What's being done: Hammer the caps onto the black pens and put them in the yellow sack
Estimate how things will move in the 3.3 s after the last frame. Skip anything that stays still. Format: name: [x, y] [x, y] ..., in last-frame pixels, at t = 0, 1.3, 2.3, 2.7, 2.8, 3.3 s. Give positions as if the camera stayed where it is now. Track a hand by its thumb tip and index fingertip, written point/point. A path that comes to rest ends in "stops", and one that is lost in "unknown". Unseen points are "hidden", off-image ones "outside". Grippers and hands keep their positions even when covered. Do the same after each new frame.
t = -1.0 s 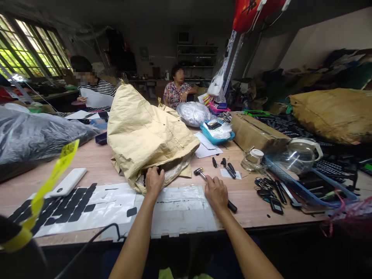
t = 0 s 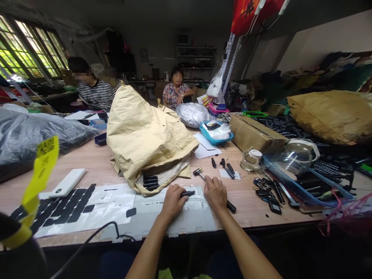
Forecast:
small hammer with black handle: [215, 191] [215, 191] [205, 203] [201, 209] [199, 209] [207, 206]
right hand: [208, 183]/[205, 177] [208, 184]/[205, 177] [202, 198]/[195, 189] [198, 206]/[189, 196] [197, 206]/[188, 196] [203, 202]/[195, 192]

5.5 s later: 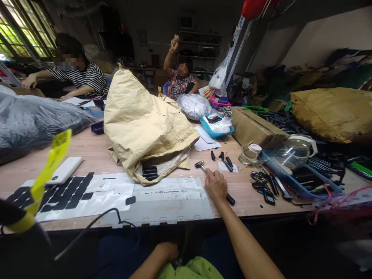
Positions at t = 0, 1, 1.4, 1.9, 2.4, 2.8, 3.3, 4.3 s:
black pen: [151, 177] [150, 174] [183, 185] stops
left hand: [181, 255]/[183, 255] [151, 166]/[152, 163] [182, 186]/[185, 184] [180, 188]/[180, 182] stops

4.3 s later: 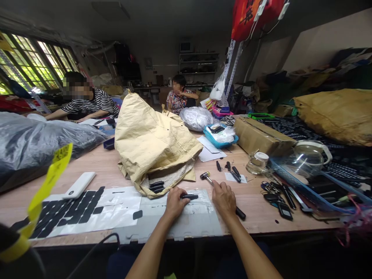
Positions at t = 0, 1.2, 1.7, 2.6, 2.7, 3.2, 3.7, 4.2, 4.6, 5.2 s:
small hammer with black handle: [224, 196] [211, 212] [226, 193] stops
black pen: hidden [158, 191] [158, 191] [158, 191] [158, 191] [158, 191] [158, 191] [156, 190] [157, 189] [187, 197]
right hand: [215, 189]/[212, 182] [207, 209]/[199, 198] [219, 185]/[214, 180] stops

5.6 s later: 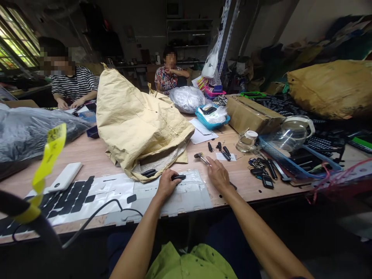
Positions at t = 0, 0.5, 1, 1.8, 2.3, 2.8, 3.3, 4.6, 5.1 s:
small hammer with black handle: [216, 171] [195, 190] [203, 184] [216, 169] [216, 169] [216, 169] [216, 169] [197, 189] [198, 189]
black pen: [178, 177] [177, 177] [178, 177] [200, 223] hidden hidden hidden hidden hidden
black pen: [151, 174] [151, 174] [151, 174] [151, 174] [151, 174] [149, 172] [155, 162] [179, 178] [179, 178]
left hand: [178, 180]/[179, 177] [178, 180]/[177, 179] [178, 180]/[179, 179] [198, 221]/[201, 220] unknown
right hand: [208, 166]/[203, 159] [192, 187]/[184, 178] [200, 179]/[193, 171] [208, 163]/[205, 158] [208, 163]/[206, 158] [208, 163]/[206, 158] [208, 164]/[206, 158] [194, 186]/[186, 177] [195, 186]/[188, 178]

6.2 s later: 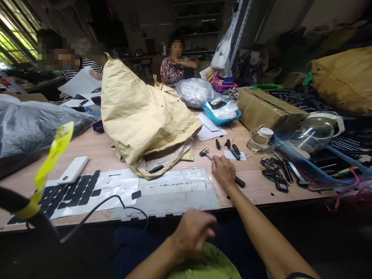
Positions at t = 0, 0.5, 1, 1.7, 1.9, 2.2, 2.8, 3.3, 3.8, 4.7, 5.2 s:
small hammer with black handle: [223, 168] [223, 168] [223, 168] [223, 168] [223, 168] [223, 168] [220, 171] [204, 186] [207, 188] [223, 167] [223, 167]
black pen: [156, 169] [156, 169] [156, 169] [157, 165] [177, 171] [186, 176] [185, 175] [185, 174] [184, 175] [214, 244] hidden
right hand: [214, 162]/[213, 158] [214, 161]/[214, 160] [215, 161]/[214, 160] [214, 161]/[213, 160] [214, 161]/[213, 160] [213, 161]/[213, 159] [213, 165]/[209, 164] [200, 182]/[191, 174] [204, 181]/[196, 173] [214, 159]/[214, 158] [214, 160]/[214, 158]

